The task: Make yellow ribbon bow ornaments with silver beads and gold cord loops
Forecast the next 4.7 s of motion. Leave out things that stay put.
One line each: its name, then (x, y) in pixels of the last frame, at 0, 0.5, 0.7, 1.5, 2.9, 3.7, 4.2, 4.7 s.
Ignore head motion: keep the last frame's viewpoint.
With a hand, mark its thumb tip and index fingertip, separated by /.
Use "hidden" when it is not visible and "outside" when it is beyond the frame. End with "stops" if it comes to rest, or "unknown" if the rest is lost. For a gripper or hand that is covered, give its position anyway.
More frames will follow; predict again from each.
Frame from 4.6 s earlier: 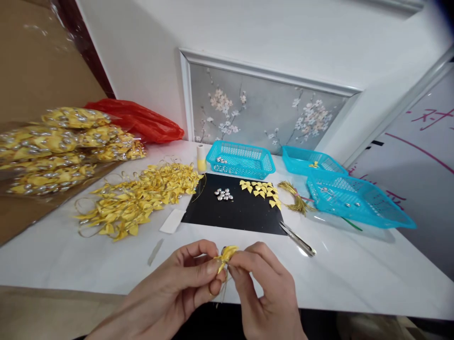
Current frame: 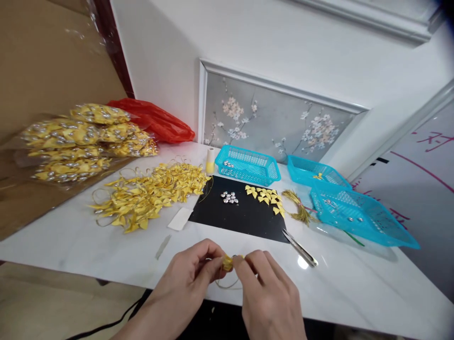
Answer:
yellow ribbon bow with gold loop: (228, 263) (229, 264) (225, 262) (227, 260) (226, 260) (228, 259) (227, 256) (225, 252)
sewing needle with yellow thread: hidden hidden hidden hidden (247, 249) (233, 255) (291, 236) (341, 247)
left hand: (227, 254)/(225, 268) (234, 262)/(233, 273) (230, 260)/(231, 275) (226, 259)/(229, 274) (223, 260)/(212, 279) (238, 262)/(223, 257) (233, 256)/(221, 255) (227, 252)/(217, 254)
right hand: (249, 268)/(232, 270) (238, 268)/(224, 269) (243, 272)/(223, 261) (237, 263)/(227, 268) (248, 245)/(243, 244) (239, 246)/(233, 258) (303, 248)/(290, 240) (345, 251)/(334, 246)

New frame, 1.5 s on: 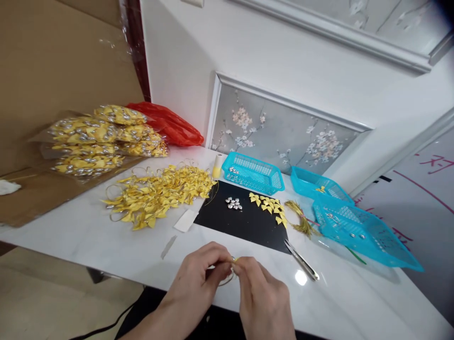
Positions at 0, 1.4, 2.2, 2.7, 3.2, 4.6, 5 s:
yellow ribbon bow with gold loop: (233, 263) (236, 261) (236, 261) (235, 258) (232, 254) (245, 249) (243, 249)
metal thread snips: (303, 262) (303, 262) (303, 262) (303, 262) (303, 262) (260, 261) (259, 256)
sewing needle with yellow thread: hidden (254, 253) (244, 258) (299, 243) (347, 257) hidden hidden
left hand: (233, 262)/(235, 277) (233, 261)/(222, 278) (246, 264)/(231, 258) (241, 259)/(230, 257) (235, 255)/(225, 255) (245, 256)/(243, 251) (244, 258)/(238, 254)
right hand: (244, 266)/(234, 271) (256, 249)/(250, 248) (248, 249)/(241, 261) (311, 256)/(298, 247) (351, 262)/(341, 256) (263, 271)/(250, 259) (261, 265)/(249, 257)

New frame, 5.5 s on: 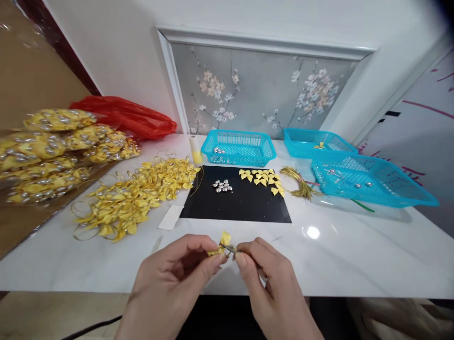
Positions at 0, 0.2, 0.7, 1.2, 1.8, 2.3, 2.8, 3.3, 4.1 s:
yellow ribbon bow with gold loop: (222, 245) (222, 241) (222, 240) (221, 244) (223, 250) (226, 248) (222, 247) (219, 256) (210, 258)
metal thread snips: (235, 250) (237, 247) (240, 245) (276, 221) (291, 235) stops
left hand: (224, 256)/(218, 254) (225, 252)/(220, 250) (225, 249)/(218, 248) (222, 242)/(214, 250) (221, 254)/(221, 250) (211, 245)/(216, 231) (229, 252)/(230, 251) (226, 258)/(231, 268) (215, 262)/(218, 245)
right hand: (240, 253)/(229, 260) (241, 253)/(228, 252) (244, 247)/(231, 251) (282, 226)/(277, 217) (253, 233)/(246, 221) (233, 238)/(240, 254) (236, 262)/(230, 256) (243, 258)/(228, 269) (224, 249)/(219, 270)

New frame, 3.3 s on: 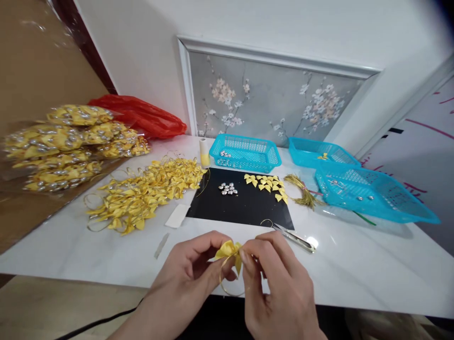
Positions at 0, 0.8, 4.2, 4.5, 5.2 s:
sewing needle with yellow thread: (267, 222) (267, 222) (268, 223) (278, 234) (276, 224)
left hand: (238, 255)/(241, 265) (225, 258)/(229, 243) (178, 237)/(179, 220) unknown
right hand: (253, 256)/(239, 265) (237, 245)/(231, 264) (282, 249)/(282, 262) (288, 241)/(286, 254) (302, 216)/(306, 234)

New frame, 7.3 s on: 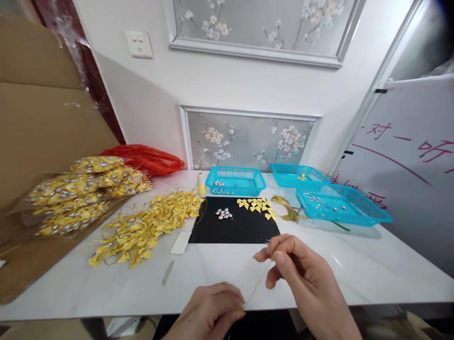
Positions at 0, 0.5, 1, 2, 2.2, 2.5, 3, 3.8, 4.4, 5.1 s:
sewing needle with yellow thread: (270, 260) (260, 280) (269, 276) (337, 257) (334, 269) (300, 270) (307, 269) (296, 251) (294, 250) (290, 259)
left hand: (242, 307)/(248, 318) (230, 280)/(224, 293) (229, 288)/(207, 293) (261, 262)/(262, 258) (228, 259)/(227, 246) (187, 259)/(186, 249) (213, 259)/(213, 246) (290, 303)/(286, 306) (241, 257)/(239, 268) (260, 283)/(252, 295)
right hand: (275, 248)/(273, 269) (266, 261)/(270, 279) (275, 257)/(273, 274) (353, 237)/(342, 246) (343, 249)/(334, 255) (311, 250)/(304, 263) (321, 225)/(314, 245) (319, 214)/(313, 232) (304, 237)/(296, 249) (303, 250)/(294, 262)

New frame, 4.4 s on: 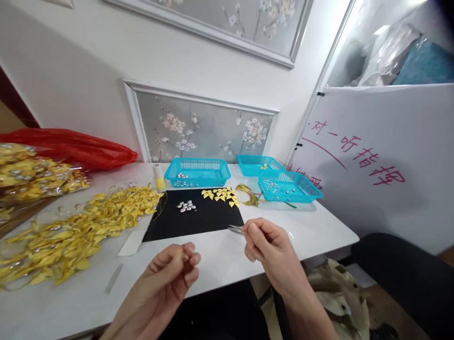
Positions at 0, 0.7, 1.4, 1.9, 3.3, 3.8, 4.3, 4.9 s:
sewing needle with yellow thread: (243, 234) (239, 244) (244, 256) hidden hidden hidden hidden hidden
bundle of gold cord loops: (249, 195) (249, 195) (249, 195) (249, 195) (240, 194) (241, 197) (233, 187) (245, 197)
left hand: (191, 252)/(191, 263) (213, 273)/(205, 286) (208, 282)/(193, 285) (223, 269)/(220, 272) unknown
right hand: (251, 221)/(244, 233) (247, 232)/(239, 245) (252, 249)/(246, 257) (259, 229)/(257, 232) (248, 199)/(251, 195) (251, 203)/(254, 199) (249, 203)/(251, 198) (254, 205)/(256, 201)

